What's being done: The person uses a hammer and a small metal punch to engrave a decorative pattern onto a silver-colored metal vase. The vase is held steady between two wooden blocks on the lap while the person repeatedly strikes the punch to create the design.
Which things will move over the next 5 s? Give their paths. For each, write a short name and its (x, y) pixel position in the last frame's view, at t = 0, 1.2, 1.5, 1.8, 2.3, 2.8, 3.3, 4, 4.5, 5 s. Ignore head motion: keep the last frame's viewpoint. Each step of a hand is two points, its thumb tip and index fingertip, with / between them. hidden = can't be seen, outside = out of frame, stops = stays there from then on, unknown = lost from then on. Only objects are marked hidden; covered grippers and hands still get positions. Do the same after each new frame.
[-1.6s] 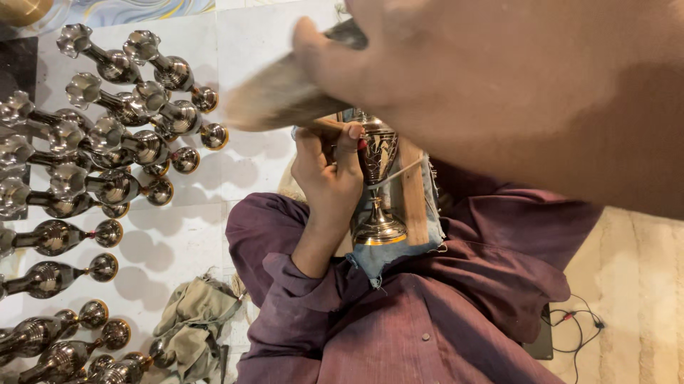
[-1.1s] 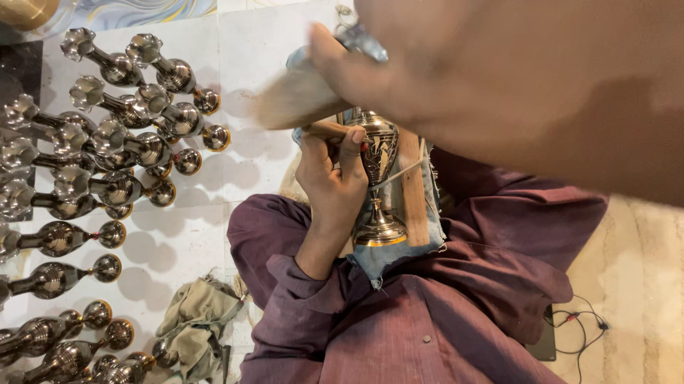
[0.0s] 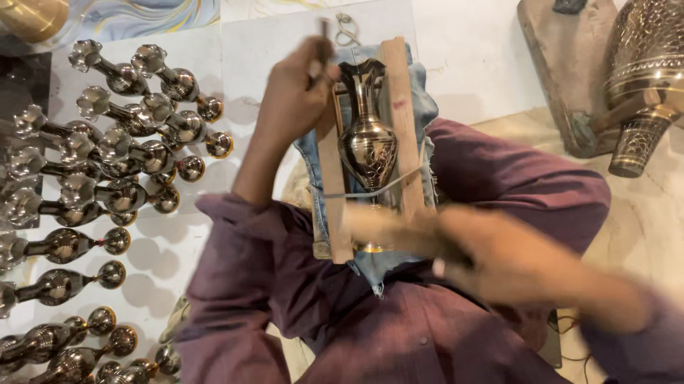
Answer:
wooden stick mallet: (438, 240) (453, 230) (453, 216) (473, 206) (481, 192) (517, 151) (527, 111) (457, 83) (394, 138) (489, 150)
small engraving punch: (323, 48) (441, 136) (440, 152) (441, 156) (443, 153) (427, 130) (398, 113) (344, 126) (383, 125) (421, 123)
left hand: (339, 64)/(329, 49) (410, 147)/(435, 129) (413, 156)/(423, 146) (413, 165)/(421, 149) (412, 156)/(421, 148) (381, 145)/(406, 127) (385, 133)/(401, 102) (366, 134)/(345, 137) (346, 161)/(344, 140) (389, 141)/(406, 123)
right hand: (437, 271)/(407, 217) (452, 269)/(456, 229) (447, 253)/(456, 213) (452, 238)/(478, 199) (472, 218)/(515, 181) (504, 189)/(530, 132) (525, 153)/(541, 78) (502, 109)/(447, 54) (471, 153)/(405, 104) (483, 194)/(500, 132)

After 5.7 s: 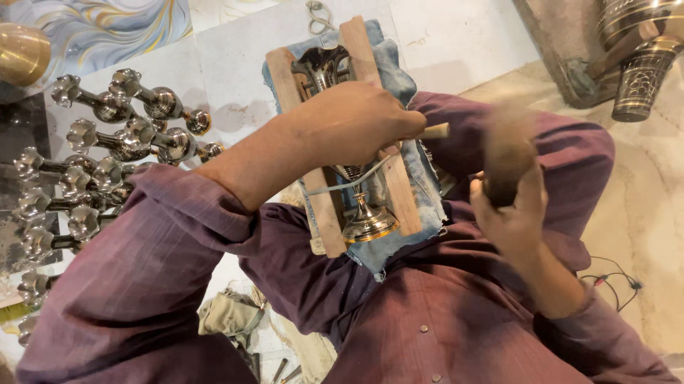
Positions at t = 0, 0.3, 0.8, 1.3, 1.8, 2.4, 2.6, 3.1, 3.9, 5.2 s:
wooden stick mallet: (507, 162) (479, 172) (491, 146) (534, 75) (480, 78) (323, 93) (289, 130) (472, 100) (515, 92) (521, 133)
small engraving punch: (423, 132) (423, 142) (417, 128) (390, 109) (358, 112) (314, 146) (318, 140) (328, 123) (389, 111) (394, 134)
left hand: (387, 146)/(397, 133) (396, 157)/(400, 141) (377, 142)/(403, 128) (376, 129)/(374, 114) (365, 129)/(356, 111) (335, 144)/(327, 146) (331, 160)/(318, 141) (349, 133)/(334, 128) (378, 136)/(377, 115) (376, 152)/(386, 133)
right hand: (477, 183)/(508, 144) (472, 189)/(510, 154) (487, 175)/(527, 130) (519, 131)/(523, 79) (513, 106)/(480, 35) (433, 97)/(341, 63) (389, 133)/(279, 106) (465, 150)/(471, 74) (507, 140)/(540, 49) (499, 167)/(514, 122)

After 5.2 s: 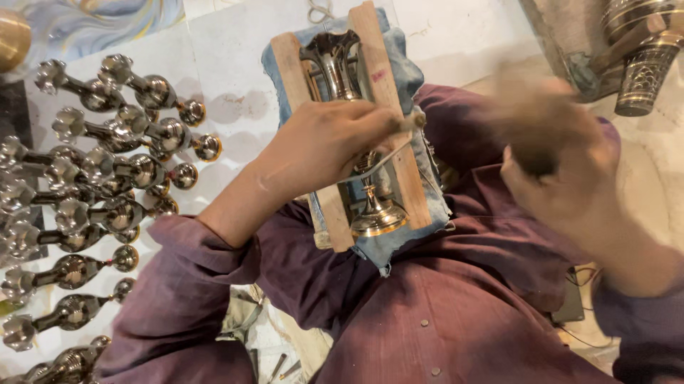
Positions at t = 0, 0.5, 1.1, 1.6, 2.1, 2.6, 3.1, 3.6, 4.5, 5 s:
wooden stick mallet: (529, 126) (428, 90) (289, 118) (345, 122) (487, 70) (495, 109) (555, 139) (529, 98) (274, 181) (532, 39)
small engraving punch: (402, 125) hidden hidden hidden (368, 115) (392, 118) (412, 146) (371, 136) (361, 133) (356, 131)
left hand: (383, 143)/(394, 124) (356, 138)/(344, 133) (333, 152)/(321, 152) (344, 150)/(342, 133) (379, 133)/(364, 111) (367, 135)/(389, 116) (392, 162)/(410, 142) (367, 151)/(366, 138) (346, 172)/(334, 157) (367, 141)/(356, 120)
right hand: (504, 160)/(523, 115) (490, 119)/(427, 50) (384, 118)/(279, 67) (426, 129)/(369, 43) (507, 98)/(524, 43) (522, 116)/(525, 76) (506, 135)/(526, 127) (506, 131)/(548, 61) (354, 134)/(285, 61) (490, 77)/(507, 34)

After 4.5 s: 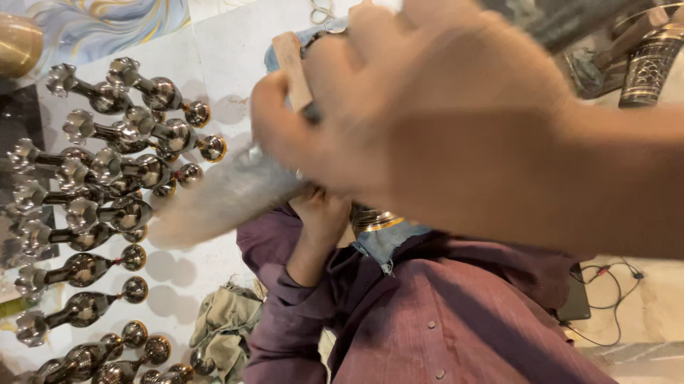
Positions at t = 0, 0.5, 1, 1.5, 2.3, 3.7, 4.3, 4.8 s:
wooden stick mallet: (273, 176) (529, 33) (515, 100) (497, 141) (492, 115) (517, 169) (486, 54) (368, 42)
small engraving punch: (362, 130) (356, 128) (381, 126) (402, 140) (370, 133) (238, 164) (317, 118) (329, 113)
left hand: (348, 170)/(336, 155) (367, 139)/(356, 118) (374, 144)/(370, 131) (381, 155)/(398, 139) (372, 149)/(369, 127) (257, 155)/(248, 151) (349, 114)/(332, 119) (355, 114)/(340, 120)
right hand: (350, 129)/(282, 59) (488, 72)/(504, 29) (521, 111)/(540, 66) (524, 140)/(534, 117) (516, 137)/(525, 100) (487, 181)/(508, 169) (517, 80)/(520, 27) (471, 23)/outside

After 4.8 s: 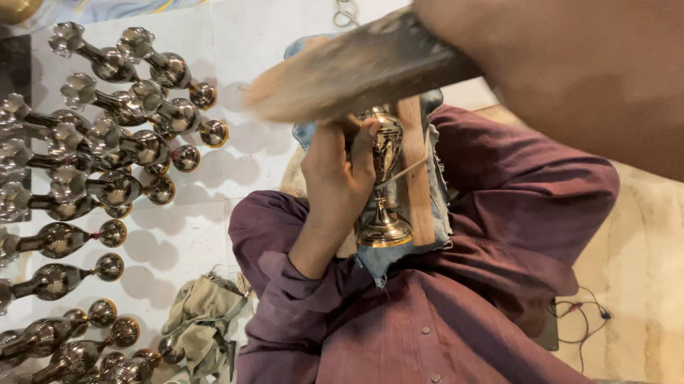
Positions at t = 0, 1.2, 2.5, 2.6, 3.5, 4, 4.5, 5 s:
wooden stick mallet: (395, 59) (558, 96) (388, 33) (360, 30) (302, 151) (291, 202) (457, 104) (578, 94)
small engraving punch: (348, 123) (439, 114) (337, 105) (335, 107) (334, 167) (366, 154) (403, 139) (448, 121)
left hand: (374, 127)/(358, 131) (416, 134)/(417, 113) (366, 117)/(354, 120) (364, 118)/(353, 118) (355, 153)/(342, 150) (362, 138)/(339, 114) (363, 131)/(352, 117) (405, 134)/(437, 118)
right hand: (498, 59)/(485, 28) (533, 137)/(571, 90) (479, 38)/(488, 10) (466, 47)/(472, 13) (383, 122)/(358, 54) (379, 146)/(359, 86) (494, 147)/(498, 75) (512, 142)/(551, 110)

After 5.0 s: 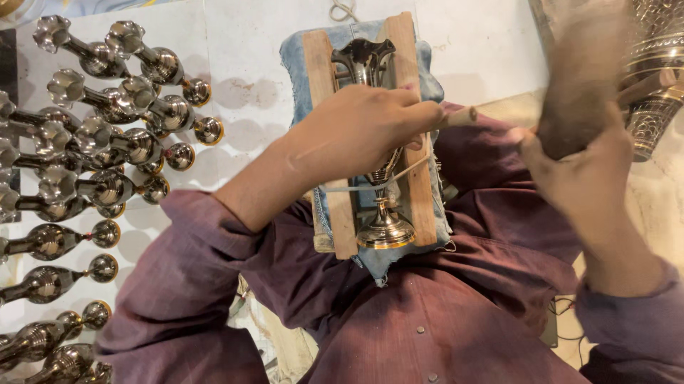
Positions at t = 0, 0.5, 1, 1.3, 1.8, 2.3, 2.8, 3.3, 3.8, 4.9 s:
wooden stick mallet: (580, 91) (572, 106) (533, 96) (524, 83) outside (296, 45) (227, 87) (207, 83) (547, 7) (525, 88)
small engraving punch: (449, 118) (455, 123) (393, 105) (399, 110) (355, 99) (324, 112) (316, 131) (334, 128) (378, 88) (406, 111)
left hand: (404, 132)/(438, 115) (412, 137)/(447, 115) (385, 127)/(394, 99) (389, 136)/(402, 104) (369, 117)/(357, 109) (348, 120)/(340, 119) (338, 134)/(325, 133) (349, 120)/(341, 117) (390, 118)/(373, 95) (394, 139)/(397, 113)
right hand: (513, 139)/(552, 107) (538, 138)/(565, 130) (532, 124)/(561, 92) (551, 88)/(580, 51) (512, 45)/outside (418, 46)/outside (324, 82)/(283, 29) (329, 106)/(294, 31) (539, 60)/(545, 11) (549, 116)/(562, 41)

